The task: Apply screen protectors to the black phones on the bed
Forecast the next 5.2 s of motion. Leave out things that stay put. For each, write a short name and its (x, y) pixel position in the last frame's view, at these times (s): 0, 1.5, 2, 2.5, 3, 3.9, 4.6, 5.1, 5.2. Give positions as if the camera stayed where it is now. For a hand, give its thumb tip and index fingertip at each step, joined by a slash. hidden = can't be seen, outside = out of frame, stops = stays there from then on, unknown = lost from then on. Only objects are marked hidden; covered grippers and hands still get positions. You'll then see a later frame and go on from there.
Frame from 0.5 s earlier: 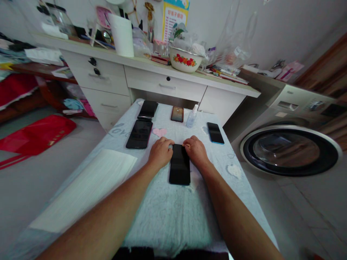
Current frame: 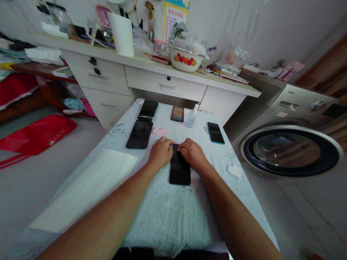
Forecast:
right hand: (181, 149)/(178, 150) (181, 150)/(178, 151) (183, 147)/(180, 147) (183, 144)/(182, 145) (180, 148)/(177, 149) (184, 143)/(182, 144) (177, 147)/(175, 148) (181, 143)/(179, 144) (182, 143)/(180, 144)

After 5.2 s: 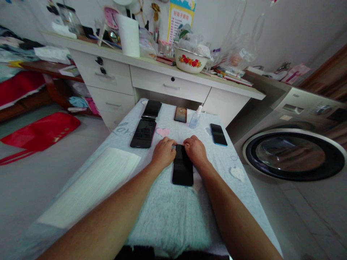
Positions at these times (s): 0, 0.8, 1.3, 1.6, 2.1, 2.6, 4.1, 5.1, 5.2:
small orange scraper: (187, 144) (182, 146) (180, 147) (181, 146) (182, 144) (180, 144) (180, 151) (180, 162) (181, 163)
right hand: (185, 143)/(183, 144) (180, 145)/(178, 145) (179, 146)/(177, 147) (179, 145)/(178, 146) (181, 143)/(179, 144) (180, 143)/(177, 144) (179, 150)/(176, 150) (179, 162)/(176, 164) (180, 163)/(176, 166)

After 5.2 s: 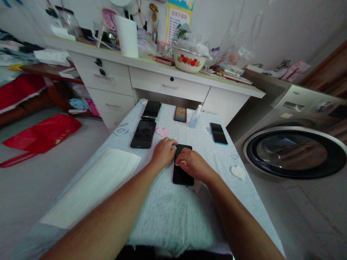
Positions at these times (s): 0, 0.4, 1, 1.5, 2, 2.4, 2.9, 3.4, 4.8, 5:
small orange scraper: (181, 162) (183, 157) (183, 153) (180, 163) (180, 165) (182, 158) (183, 169) (183, 163) (183, 164) (184, 167)
right hand: (180, 163)/(176, 166) (183, 156)/(179, 158) (183, 153)/(179, 153) (179, 164)/(175, 167) (179, 165)/(174, 170) (181, 158)/(177, 160) (181, 172)/(176, 176) (181, 164)/(177, 167) (181, 165)/(179, 166) (182, 168)/(179, 170)

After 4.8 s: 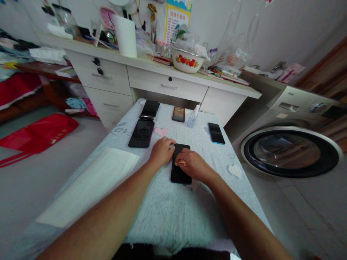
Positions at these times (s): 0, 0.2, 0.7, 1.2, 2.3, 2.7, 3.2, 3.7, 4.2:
small orange scraper: (181, 162) (181, 166) (181, 163) (184, 155) (187, 168) (187, 161) (186, 155) (188, 153) (186, 157)
right hand: (179, 163)/(177, 165) (179, 167)/(177, 169) (180, 163)/(175, 164) (183, 155)/(179, 155) (186, 170)/(180, 175) (184, 163)/(180, 164) (183, 155)/(180, 155) (185, 152)/(183, 152) (183, 158)/(179, 158)

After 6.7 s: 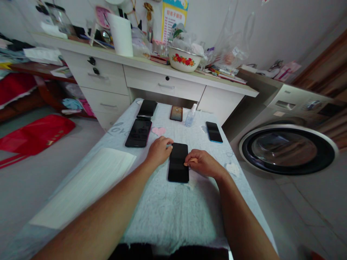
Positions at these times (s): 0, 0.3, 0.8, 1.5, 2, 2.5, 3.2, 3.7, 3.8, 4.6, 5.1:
small orange scraper: (192, 160) (191, 156) (190, 151) (192, 161) (192, 159) (191, 154) (189, 147) (187, 151) (187, 151) (187, 148) (189, 147)
right hand: (188, 163)/(186, 165) (187, 157)/(185, 157) (186, 151)/(185, 151) (188, 165)/(186, 166) (187, 162)/(186, 162) (186, 157)/(185, 157) (186, 148)/(184, 148) (185, 152)/(182, 152) (185, 153)/(181, 153) (184, 148)/(182, 148) (187, 147)/(184, 148)

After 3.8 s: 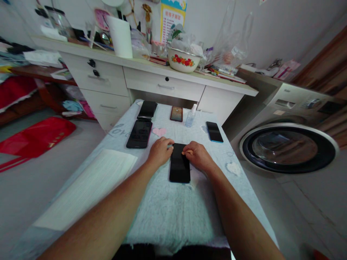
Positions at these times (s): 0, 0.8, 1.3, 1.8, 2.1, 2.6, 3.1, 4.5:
small orange scraper: (188, 152) (188, 148) (190, 148) (187, 151) (185, 152) (188, 148) (188, 149) (184, 159)
right hand: (185, 153)/(182, 154) (185, 148)/(183, 149) (187, 147)/(185, 148) (183, 152)/(182, 152) (182, 152)/(180, 153) (185, 147)/(183, 148) (186, 148)/(184, 149) (183, 160)/(180, 163)

